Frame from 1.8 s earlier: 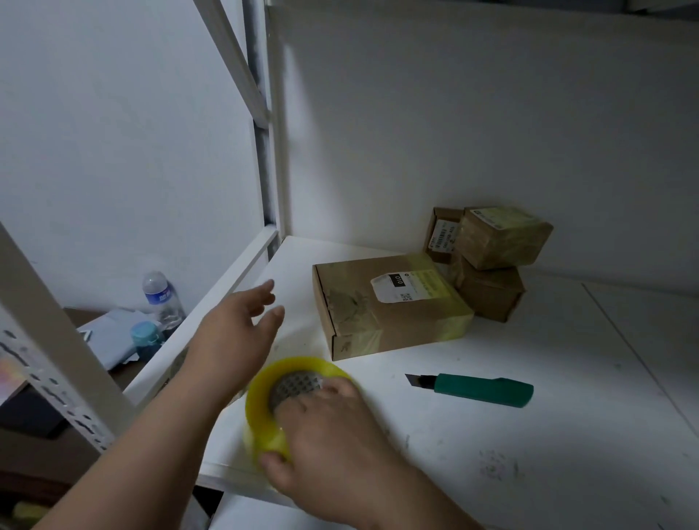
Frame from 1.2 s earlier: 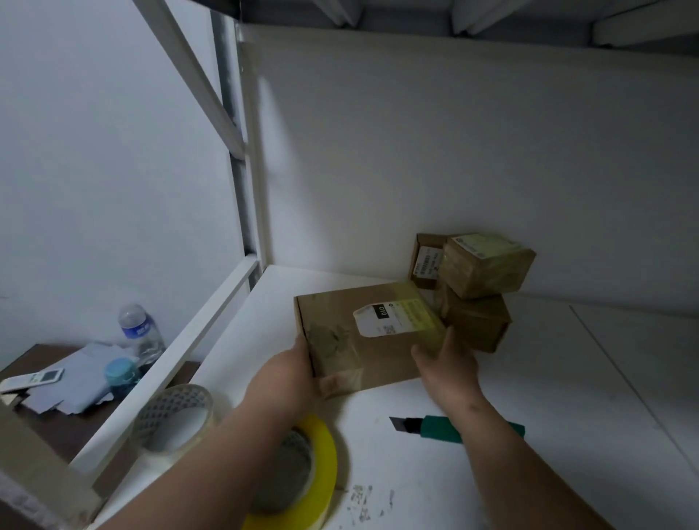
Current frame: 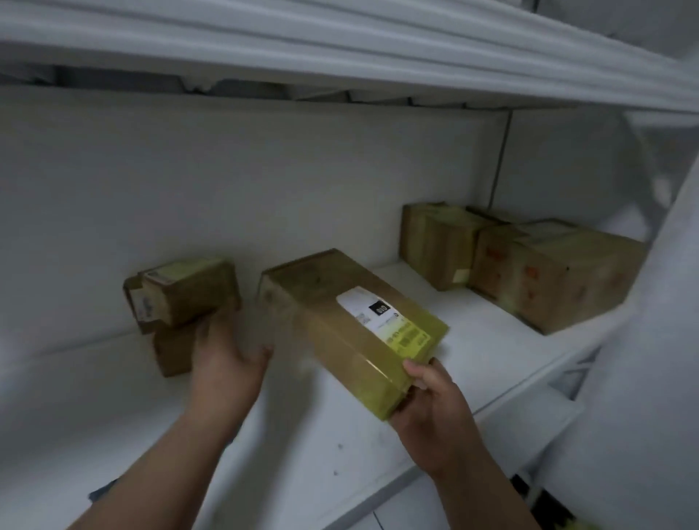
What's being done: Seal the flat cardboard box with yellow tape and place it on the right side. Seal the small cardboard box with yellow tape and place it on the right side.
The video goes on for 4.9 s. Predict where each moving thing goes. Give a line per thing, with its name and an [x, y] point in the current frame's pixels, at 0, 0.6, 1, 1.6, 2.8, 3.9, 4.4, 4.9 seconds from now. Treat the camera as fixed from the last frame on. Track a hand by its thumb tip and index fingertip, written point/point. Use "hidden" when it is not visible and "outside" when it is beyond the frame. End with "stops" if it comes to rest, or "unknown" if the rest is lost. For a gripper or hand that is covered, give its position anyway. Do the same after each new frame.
flat cardboard box with white label: [352, 328] [428, 291] [411, 270] [416, 263] [376, 276] stops
small torn cardboard box with yellowish label: [188, 290] [188, 290] [188, 290] [188, 290] [193, 284] [187, 285] [122, 310] [1, 495]
left hand: [274, 338]/[246, 302] [427, 328]/[427, 307] [412, 299]/[414, 285] [379, 295]/[354, 285] [170, 308]/[162, 290] [170, 304]/[166, 295] [57, 314]/[78, 322] outside
right hand: [398, 364]/[396, 343] [435, 319]/[434, 314] [418, 297]/[413, 289] [400, 287]/[395, 283] [220, 282]/[223, 260] [201, 263]/[211, 256] [150, 276]/[153, 278] [89, 415]/[83, 424]

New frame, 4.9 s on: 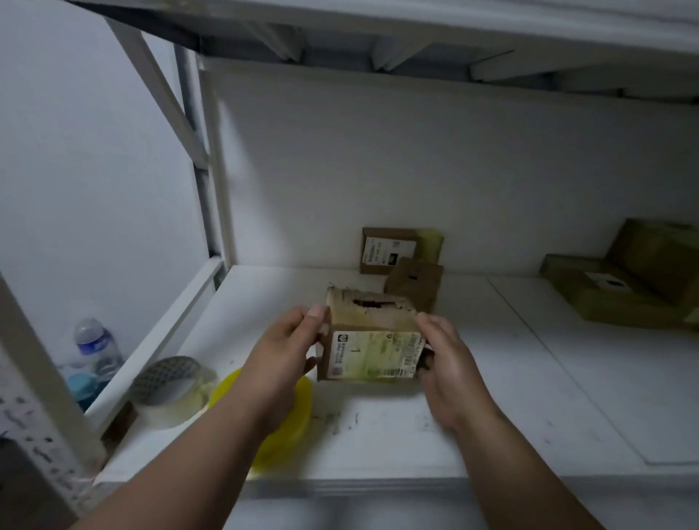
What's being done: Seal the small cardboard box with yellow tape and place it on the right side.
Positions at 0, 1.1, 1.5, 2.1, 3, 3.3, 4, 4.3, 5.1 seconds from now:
small torn cardboard box with yellowish label: [371, 337] [392, 404] [372, 396] [386, 403] stops
yellow tape roll: [262, 415] [262, 415] [262, 415] [262, 415] [235, 412] [261, 419] [394, 387] [445, 371] [477, 340]
left hand: [319, 308]/[336, 321] [359, 391]/[349, 360] [314, 360]/[310, 334] [192, 369]/[215, 337] [202, 345]/[219, 351] [219, 349]/[220, 363] [316, 300]/[328, 320] [352, 263]/[369, 284] [328, 322]/[342, 333]
right hand: [414, 310]/[406, 315] [421, 376]/[419, 372] [402, 359]/[405, 360] [296, 346]/[294, 337] [234, 423]/[234, 382] [261, 420]/[258, 381] [441, 392]/[403, 356] [528, 392]/[467, 393] [477, 310]/[480, 323]

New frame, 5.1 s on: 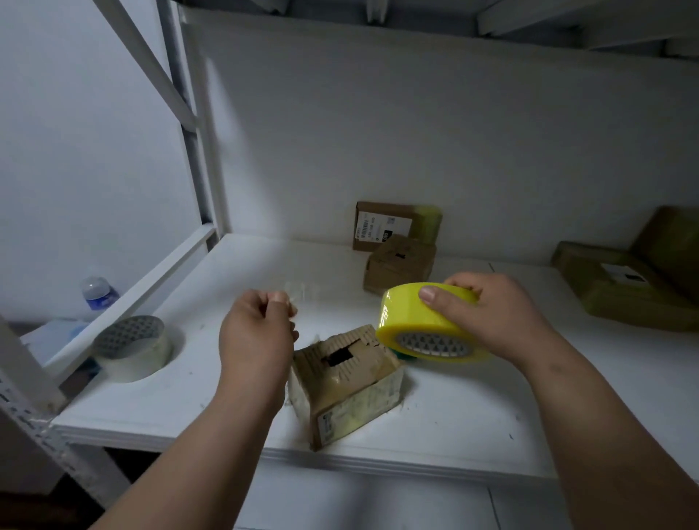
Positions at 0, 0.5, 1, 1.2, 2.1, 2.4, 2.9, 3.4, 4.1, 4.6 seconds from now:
small torn cardboard box with yellowish label: [346, 385] [346, 385] [346, 385] [346, 385] [346, 385] [345, 386] [351, 384] [347, 380] [285, 361] [260, 350]
yellow tape roll: [434, 322] [461, 326] [457, 339] [452, 336] [438, 349] [437, 348] [437, 350] [434, 353] [352, 373] [346, 371]
left hand: [273, 291]/[286, 304] [249, 322]/[264, 328] [257, 360]/[274, 373] [258, 364]/[272, 374] [274, 358]/[261, 339] [299, 361]/[305, 355] [268, 335]/[260, 326] [314, 356]/[288, 339] [299, 327]/[270, 292] [293, 387]/[316, 317]
right hand: [426, 289]/[439, 305] [416, 283]/[445, 294] [408, 313]/[435, 308] [404, 315]/[431, 308] [393, 325]/[416, 320] [392, 326]/[414, 322] [393, 324]/[411, 324] [387, 332]/[407, 327] [314, 352]/[320, 331] [321, 346]/[326, 333]

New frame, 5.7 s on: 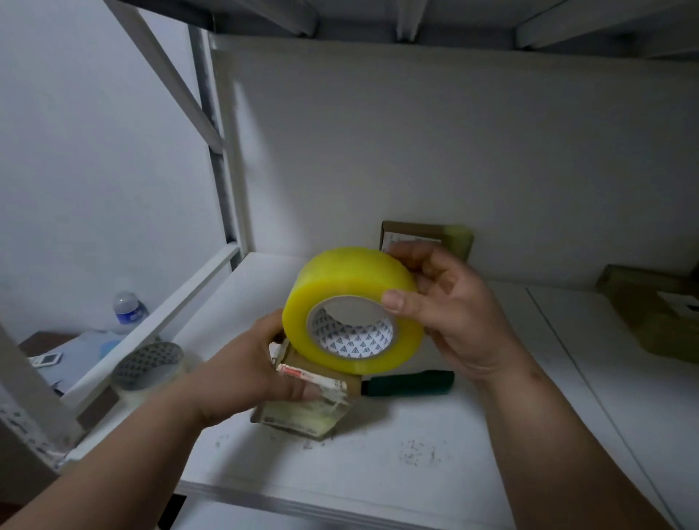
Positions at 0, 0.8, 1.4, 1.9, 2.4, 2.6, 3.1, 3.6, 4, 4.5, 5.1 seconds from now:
small torn cardboard box with yellowish label: [307, 391] [280, 382] [277, 396] [264, 402] [245, 419] [245, 401] [266, 399] [274, 400] [270, 402] [274, 390] [237, 396]
yellow tape roll: [354, 311] [408, 358] [369, 379] [298, 327] [254, 342] [350, 360] [366, 407] [362, 417] [372, 404] [369, 396] [278, 307]
left hand: [320, 401]/[320, 320] [268, 406]/[272, 332] [304, 418]/[328, 310] [249, 407]/[263, 329] [243, 407]/[250, 342] [241, 403]/[248, 331] [273, 431]/[287, 340] [302, 426]/[307, 328] [275, 431]/[285, 332] [273, 417]/[286, 323] [238, 410]/[221, 294]
right hand: [381, 308]/[386, 256] [409, 360]/[402, 293] [372, 380]/[362, 322] [303, 345]/[323, 270] [251, 349]/[266, 302] [339, 351]/[346, 313] [344, 408]/[352, 369] [327, 399]/[330, 307] [315, 407]/[300, 344] [373, 428]/[385, 351] [286, 315]/[310, 255]

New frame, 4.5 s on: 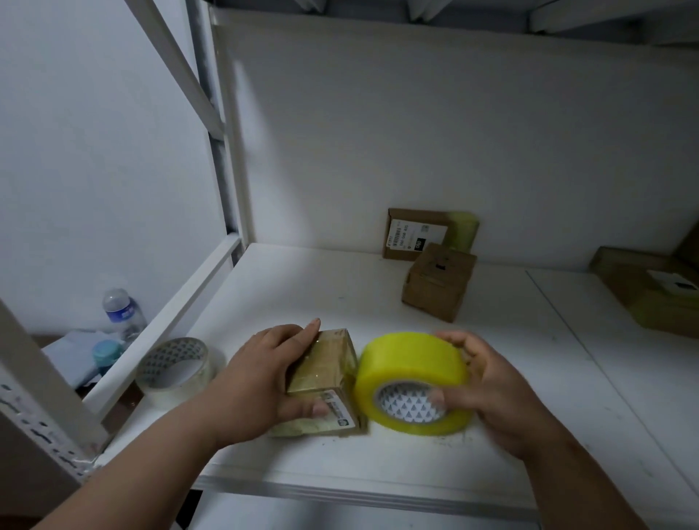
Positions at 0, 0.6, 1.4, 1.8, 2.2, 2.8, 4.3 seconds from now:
small torn cardboard box with yellowish label: [319, 384] [285, 392] [276, 388] [286, 386] [301, 394] [278, 418] [279, 401]
yellow tape roll: [414, 384] [324, 299] [379, 392] [382, 382] [362, 330] [268, 335] [435, 411]
left hand: [327, 410]/[319, 316] [287, 405]/[254, 288] [277, 404]/[277, 307] [299, 411]/[303, 315] [280, 413]/[287, 337] [276, 438]/[275, 343] [288, 426]/[283, 333]
right hand: [429, 414]/[423, 338] [340, 308]/[350, 246] [382, 404]/[379, 359] [387, 398]/[388, 329] [371, 309]/[366, 263] [284, 375]/[297, 312] [297, 429]/[286, 336]

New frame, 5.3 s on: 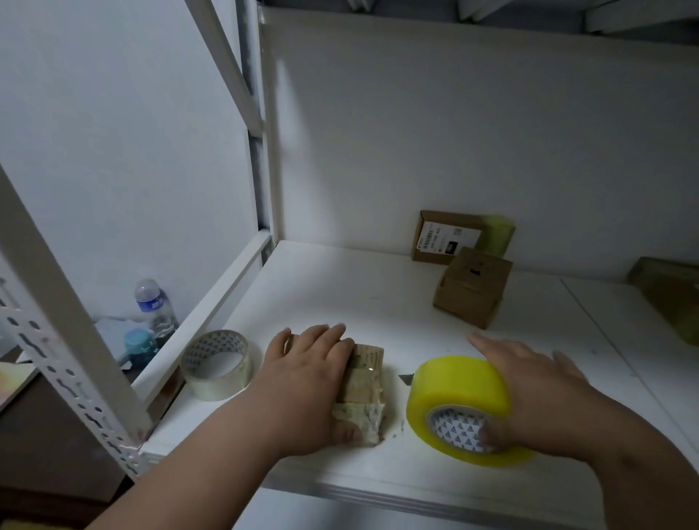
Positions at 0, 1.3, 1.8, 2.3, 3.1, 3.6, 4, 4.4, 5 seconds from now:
small torn cardboard box with yellowish label: [344, 393] [378, 376] [359, 376] [338, 382] [348, 366] [354, 408] [350, 402] [355, 399] [367, 394]
yellow tape roll: [467, 410] [501, 374] [465, 311] [465, 343] [435, 332] [355, 317] [436, 343] [486, 409] [472, 402]
left hand: [371, 427]/[355, 330] [390, 394]/[411, 295] [378, 392]/[358, 297] [335, 403]/[326, 305] [370, 390]/[355, 280] [343, 407]/[337, 329] [337, 416]/[329, 325] [341, 423]/[346, 338] [387, 432]/[379, 326]
right hand: [470, 429]/[461, 323] [505, 398]/[507, 342] [470, 350]/[461, 295] [490, 364]/[478, 303] [445, 380]/[447, 310] [365, 332]/[374, 284] [470, 356]/[442, 306] [484, 423]/[466, 365] [505, 462]/[479, 383]

